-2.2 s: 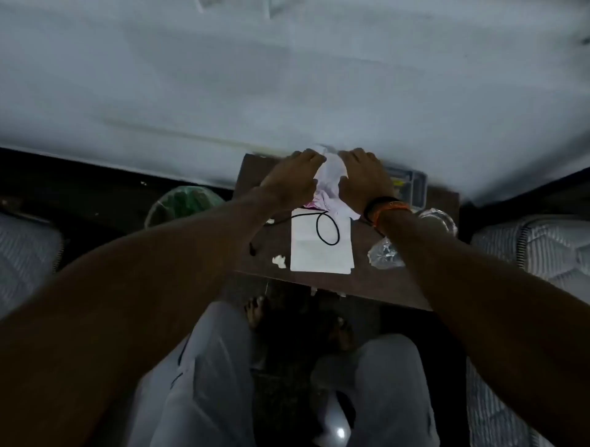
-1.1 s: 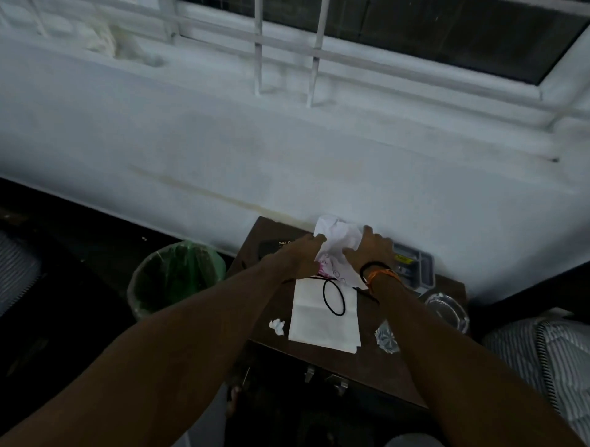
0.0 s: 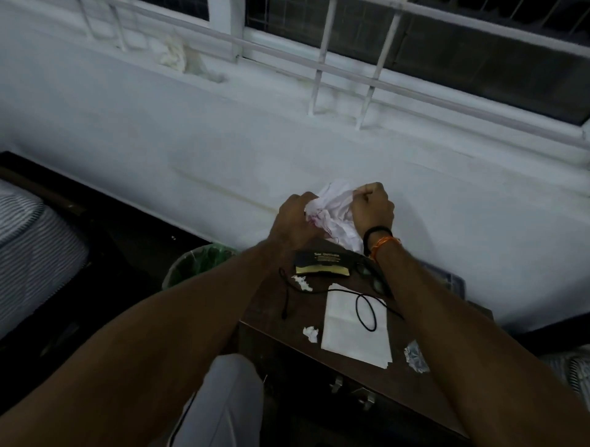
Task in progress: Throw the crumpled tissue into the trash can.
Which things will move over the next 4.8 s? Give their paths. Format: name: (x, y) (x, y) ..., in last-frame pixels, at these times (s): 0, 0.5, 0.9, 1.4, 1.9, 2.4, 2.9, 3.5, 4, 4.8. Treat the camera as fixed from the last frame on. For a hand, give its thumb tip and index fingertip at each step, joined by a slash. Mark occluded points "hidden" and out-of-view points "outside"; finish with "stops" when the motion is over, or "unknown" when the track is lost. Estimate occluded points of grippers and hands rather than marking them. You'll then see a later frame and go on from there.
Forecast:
large crumpled white and pink tissue: (334, 214) (231, 238) (214, 280) (203, 293) stops
small white tissue scrap: (311, 334) (311, 334) (311, 334) (311, 334) (311, 334) (309, 331) (311, 327) (349, 315) hidden hidden
small white tissue scrap: (302, 283) (302, 283) (302, 283) (302, 283) (302, 283) (304, 285) (319, 279) (337, 271) (391, 302) (382, 316)
left hand: (331, 225)/(317, 208) (215, 248)/(207, 239) (197, 286)/(188, 275) (213, 273)/(211, 269) (290, 270)/(294, 272) (305, 281)/(310, 274) (305, 287)/(308, 286) (340, 279)/(345, 277) (399, 314)/(398, 316) (393, 329)/(394, 323)
right hand: (363, 194)/(360, 192) (229, 229)/(236, 224) (211, 269)/(221, 269) (233, 253)/(229, 257) (330, 259)/(324, 259) (303, 339)/(306, 322) (311, 328)/(310, 326) (348, 311)/(343, 315) (495, 366)/(485, 363) (457, 364)/(457, 373)

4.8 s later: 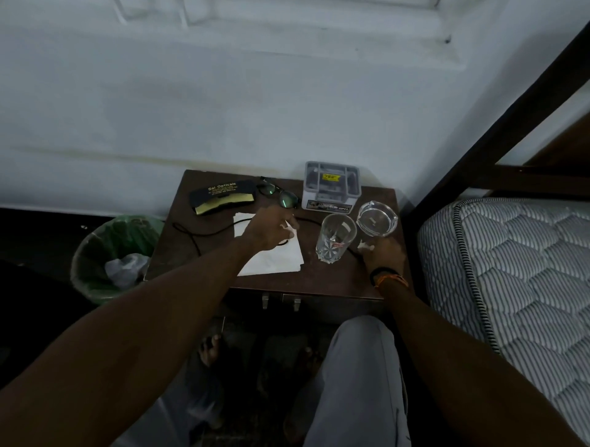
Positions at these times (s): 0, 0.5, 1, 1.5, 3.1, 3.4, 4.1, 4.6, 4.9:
small white tissue scrap: (289, 228) (273, 215) (190, 202) (117, 247) hidden hidden hidden hidden hidden
small white tissue scrap: (366, 246) (298, 220) (203, 184) (109, 239) hidden hidden hidden hidden hidden
small white tissue scrap: (150, 308) (150, 308) (150, 308) (150, 308) (150, 308) (150, 316) (102, 273) hidden hidden
left hand: (292, 235)/(293, 229) (275, 224)/(273, 222) (175, 204)/(181, 204) (93, 254)/(95, 251) unknown
right hand: (360, 245)/(364, 252) (384, 219)/(382, 213) (209, 187)/(199, 178) (108, 239)/(111, 237) unknown

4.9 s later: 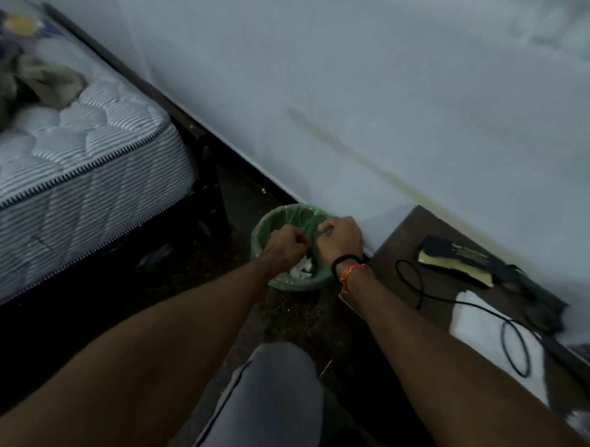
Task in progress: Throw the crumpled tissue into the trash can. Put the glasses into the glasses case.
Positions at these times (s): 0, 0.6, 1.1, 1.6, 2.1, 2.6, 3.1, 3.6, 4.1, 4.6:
dark-framed glasses: (530, 300) (530, 300) (530, 300) (522, 282) (533, 278) (478, 274) (470, 276) (470, 270) stops
left hand: (302, 249)/(307, 252) (447, 295)/(453, 295) (459, 264)/(459, 248) (449, 265)/(447, 229) (445, 253)/(441, 232) (457, 253)/(442, 240) (463, 232)/(432, 237) (435, 245)/(429, 237) (436, 267)/(431, 241) (440, 267)/(453, 230)
right hand: (328, 235)/(320, 231) (548, 330)/(525, 318) (556, 321)/(541, 304) (534, 293)/(551, 281) (550, 299)/(546, 286) (492, 283)/(483, 278) (483, 287)/(476, 281) (481, 281)/(477, 275) stops

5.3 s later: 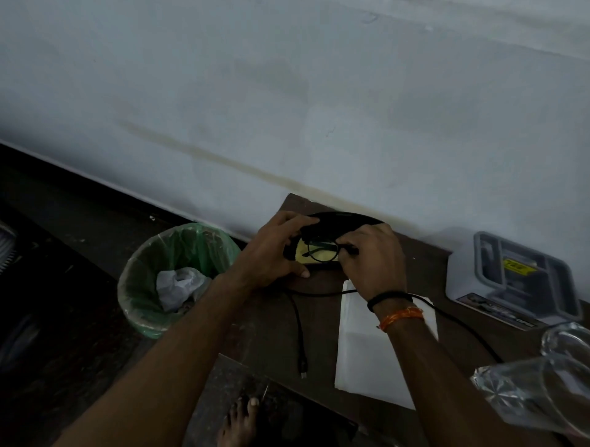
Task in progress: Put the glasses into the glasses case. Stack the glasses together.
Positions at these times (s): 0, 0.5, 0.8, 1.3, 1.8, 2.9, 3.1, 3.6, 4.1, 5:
black glasses case with yellow cloth: (332, 239) (332, 240) (334, 239) (340, 246) (342, 252) (348, 247) stops
clear drinking glass: (539, 392) (539, 392) (539, 392) (539, 392) (539, 392) (539, 392) (539, 392) (539, 392) (589, 396) outside
left hand: (307, 275)/(313, 217) (308, 276)/(317, 218) (310, 274)/(318, 218) (314, 269)/(299, 233) (320, 261)/(316, 232) (356, 297)/(344, 281) (374, 318)/(366, 302) (492, 353)/(494, 318) (489, 356)/(501, 328) outside/(563, 339)
right hand: (344, 249)/(340, 240) (341, 252)/(336, 237) (347, 252)/(340, 241) (380, 234)/(380, 228) (365, 269)/(374, 238) (415, 301)/(406, 296) (442, 349)/(431, 340) (550, 382)/outside (564, 389)/outside outside

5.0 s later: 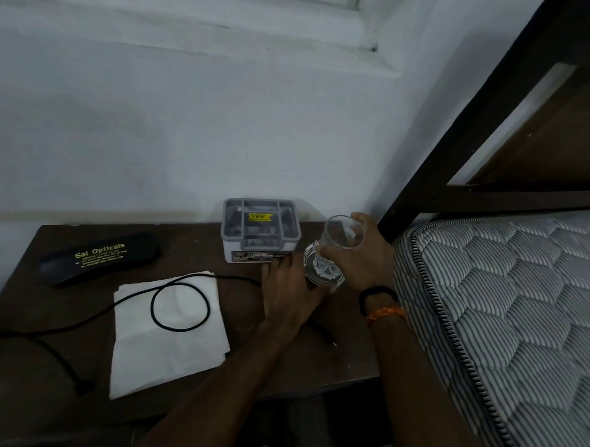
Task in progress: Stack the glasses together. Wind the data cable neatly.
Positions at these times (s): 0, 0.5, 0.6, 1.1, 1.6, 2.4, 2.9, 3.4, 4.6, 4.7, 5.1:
black data cable: (180, 283) (180, 283) (180, 283) (180, 283) (157, 299) (127, 314) (142, 300) (160, 294) (147, 250) (154, 250) (147, 248)
left hand: (336, 282)/(306, 256) (341, 279)/(309, 251) (340, 276)/(311, 251) (278, 290)/(271, 286) (93, 355)/(122, 328) (47, 327)/(55, 314) (11, 225)/(10, 200) (32, 224)/(61, 221) (108, 217)/(114, 196) (115, 219)/(126, 198) (82, 211)/(104, 184)
right hand: (321, 244)/(352, 216) (323, 245)/(357, 211) (322, 247)/(359, 208) (313, 229)/(320, 214) (169, 303)/(167, 308) (112, 308)/(100, 303) outside (95, 219)/(93, 240) (139, 263)/(137, 285) (148, 258)/(150, 274) (148, 261)/(157, 274)

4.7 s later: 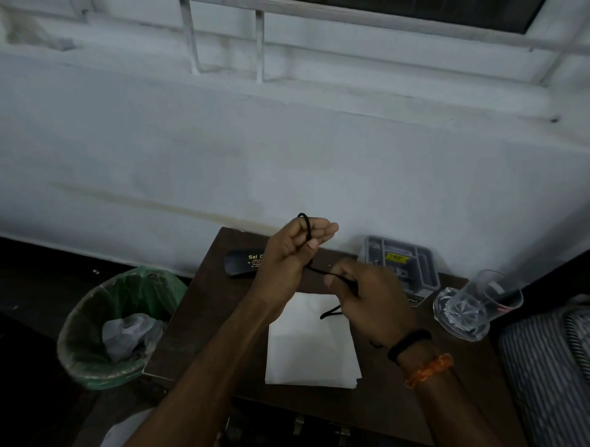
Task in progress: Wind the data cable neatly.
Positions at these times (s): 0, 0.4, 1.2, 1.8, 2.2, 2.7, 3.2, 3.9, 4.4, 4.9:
black data cable: (315, 268) (314, 265) (332, 268) (318, 264) (343, 268) (343, 265) (335, 247) (371, 274) (359, 246) (360, 243)
left hand: (314, 241)/(324, 226) (298, 231)/(313, 213) (332, 265)/(350, 267) (317, 250)/(325, 232) (335, 275)/(349, 272) (341, 260)/(352, 267) (339, 240)/(348, 235) (366, 277)/(373, 292) (349, 242)/(365, 238) (353, 236)/(367, 226)
right hand: (330, 276)/(331, 290) (337, 280)/(339, 292) (362, 247)/(351, 252) (329, 284)/(334, 293) (361, 268)/(357, 273) (378, 271)/(360, 262) (345, 283)/(350, 298) (400, 261)/(394, 264) (405, 255)/(393, 243) (405, 277)/(390, 262)

